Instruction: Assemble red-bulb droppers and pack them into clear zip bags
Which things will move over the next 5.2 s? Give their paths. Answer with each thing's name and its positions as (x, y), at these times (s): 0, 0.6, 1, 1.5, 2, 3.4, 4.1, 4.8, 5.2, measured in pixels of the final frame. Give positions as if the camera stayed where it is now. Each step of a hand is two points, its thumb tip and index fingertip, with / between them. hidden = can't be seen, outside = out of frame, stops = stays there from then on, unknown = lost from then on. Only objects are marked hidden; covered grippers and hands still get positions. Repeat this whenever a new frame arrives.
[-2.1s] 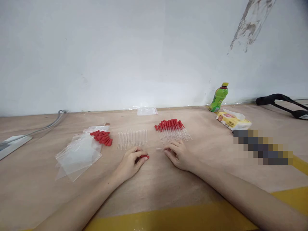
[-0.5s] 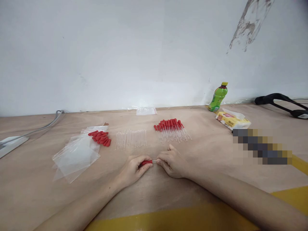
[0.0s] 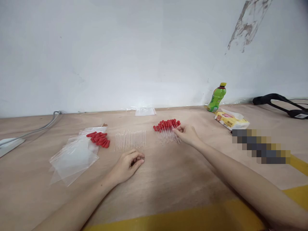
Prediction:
red rubber bulb: hidden hidden hidden hidden (112, 141) (145, 157) (144, 161) (144, 162) (167, 120)
clear glass dropper tube: hidden hidden hidden hidden (163, 140) (153, 157) (155, 160) (153, 161) (172, 129)
left hand: (142, 159)/(144, 160) (143, 160)/(145, 160) (143, 160)/(145, 159) (114, 143)/(113, 145) (112, 144)/(110, 148) (148, 159)/(148, 159) (149, 163)/(150, 162) (148, 164)/(150, 162) (138, 155)/(140, 156)
right hand: (174, 131)/(175, 134) (158, 129)/(161, 133) (152, 131)/(157, 134) (146, 137)/(148, 139) (167, 142)/(165, 140) (159, 161)/(154, 159) (160, 159)/(160, 161) (156, 160)/(160, 166) (172, 130)/(172, 134)

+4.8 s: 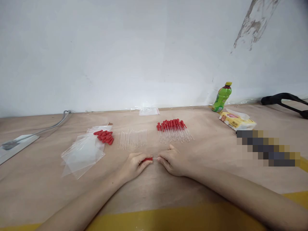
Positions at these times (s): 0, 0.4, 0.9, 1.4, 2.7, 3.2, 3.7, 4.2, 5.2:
red rubber bulb: (148, 159) (170, 120) (176, 122) hidden hidden hidden hidden hidden hidden
clear glass dropper tube: (156, 158) (175, 128) (180, 129) hidden hidden hidden hidden hidden hidden
clear glass dropper tube: hidden hidden hidden hidden (167, 145) (159, 153) (157, 156) (159, 156) (155, 157)
left hand: (151, 161)/(154, 160) (142, 153)/(144, 153) (144, 157)/(143, 159) (144, 157)/(145, 158) (145, 154)/(147, 151) (151, 155)/(153, 155) (152, 157)/(153, 158) (153, 160)/(154, 158) (150, 160)/(151, 158)
right hand: (159, 158)/(163, 164) (176, 129)/(175, 133) (178, 128)/(181, 133) (158, 134)/(159, 136) (169, 148)/(166, 145) (167, 157)/(164, 156) (163, 158)/(159, 158) (164, 157)/(162, 156) (157, 156)/(158, 161)

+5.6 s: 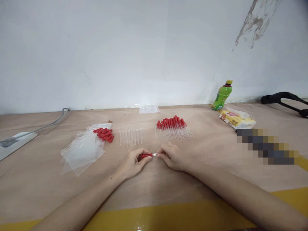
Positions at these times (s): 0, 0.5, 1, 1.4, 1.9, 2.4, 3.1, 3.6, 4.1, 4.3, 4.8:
red rubber bulb: (147, 155) (148, 155) (146, 155) (164, 125) hidden hidden hidden hidden hidden hidden hidden
clear glass dropper tube: (157, 155) (156, 155) (156, 155) (169, 129) hidden hidden hidden hidden hidden hidden hidden
red rubber bulb: hidden hidden hidden hidden hidden hidden (104, 133) (146, 149) (147, 150) (146, 150) (147, 155)
clear glass dropper tube: hidden hidden hidden hidden hidden hidden (164, 139) (160, 148) (158, 151) (155, 152) (158, 153)
left hand: (151, 158)/(152, 157) (150, 156)/(153, 155) (151, 157)/(150, 156) (143, 148)/(147, 147) (145, 156)/(149, 156) (136, 146)/(137, 147) (105, 133)/(106, 134) (148, 152)/(149, 150) (150, 152)/(151, 152) (150, 151)/(150, 151) (152, 156)/(153, 156)
right hand: (159, 155)/(159, 157) (158, 155)/(159, 157) (159, 155)/(158, 156) (167, 130)/(166, 133) (161, 128)/(165, 131) (156, 132)/(157, 132) (169, 142)/(167, 141) (165, 152)/(162, 151) (161, 155)/(159, 156) (160, 157)/(158, 157) (164, 154)/(159, 153)

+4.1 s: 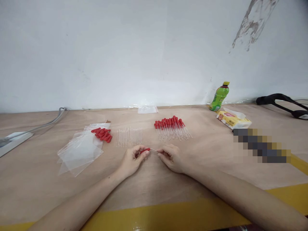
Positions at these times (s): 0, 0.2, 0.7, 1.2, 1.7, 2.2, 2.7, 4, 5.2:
red rubber bulb: (146, 150) (145, 150) (146, 155) (146, 158) (145, 157) (162, 118) hidden hidden hidden
clear glass dropper tube: (156, 151) (154, 152) (156, 153) (156, 156) (155, 156) (167, 124) hidden hidden hidden
red rubber bulb: hidden hidden hidden hidden hidden hidden hidden (116, 134) (147, 151)
clear glass dropper tube: hidden hidden hidden hidden hidden hidden hidden (159, 133) (156, 153)
left hand: (149, 152)/(149, 152) (149, 151)/(148, 151) (151, 156)/(152, 156) (151, 159)/(153, 158) (149, 159)/(152, 158) (145, 154)/(147, 152) (145, 154)/(148, 153) (116, 136)/(114, 137) (151, 154)/(150, 154)
right hand: (160, 155)/(158, 156) (159, 157)/(156, 157) (163, 153)/(158, 153) (160, 156)/(160, 159) (157, 157)/(156, 159) (165, 123)/(167, 129) (161, 127)/(164, 131) (161, 137)/(161, 137) (161, 156)/(160, 157)

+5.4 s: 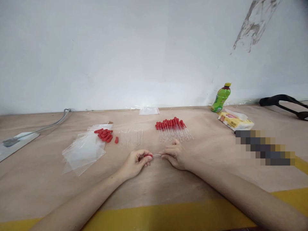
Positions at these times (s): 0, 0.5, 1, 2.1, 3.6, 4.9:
red rubber bulb: (149, 156) (150, 159) (160, 130) hidden hidden hidden
clear glass dropper tube: (158, 155) (159, 158) (168, 137) hidden hidden hidden
red rubber bulb: (116, 140) (116, 140) (116, 140) hidden (147, 150) (148, 158)
left hand: (152, 157)/(153, 158) (154, 162)/(155, 161) (146, 154)/(147, 148) (123, 138)/(123, 139) (150, 153)/(151, 153) (152, 161)/(155, 160)
right hand: (163, 156)/(161, 157) (162, 157)/(164, 162) (169, 139)/(168, 143) (143, 135)/(145, 136) (161, 156)/(160, 157) (159, 158)/(161, 163)

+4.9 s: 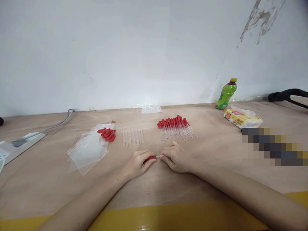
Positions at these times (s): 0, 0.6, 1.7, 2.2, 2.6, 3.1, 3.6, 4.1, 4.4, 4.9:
red rubber bulb: (151, 158) (185, 118) hidden hidden hidden hidden hidden hidden hidden hidden
clear glass dropper tube: (159, 157) (191, 125) hidden hidden hidden hidden hidden hidden hidden hidden
red rubber bulb: hidden hidden hidden (109, 132) (136, 143) (144, 153) (148, 150) (149, 154) (148, 153) (149, 156)
clear glass dropper tube: hidden hidden hidden (147, 137) (146, 136) (165, 144) (158, 150) (158, 154) (158, 151) (158, 155)
left hand: (155, 160)/(158, 159) (148, 154)/(151, 151) (112, 132)/(112, 130) (112, 130)/(111, 130) (133, 145)/(135, 144) (147, 154)/(149, 155) (151, 152)/(151, 150) (153, 156)/(153, 156) (152, 157)/(153, 153) (154, 158)/(155, 157)
right hand: (162, 157)/(164, 162) (188, 123)/(188, 124) (142, 134)/(145, 134) (146, 133)/(148, 137) (147, 134)/(150, 135) (169, 147)/(165, 144) (165, 153)/(162, 153) (164, 154)/(162, 156) (164, 151)/(163, 152) (161, 155)/(161, 158)

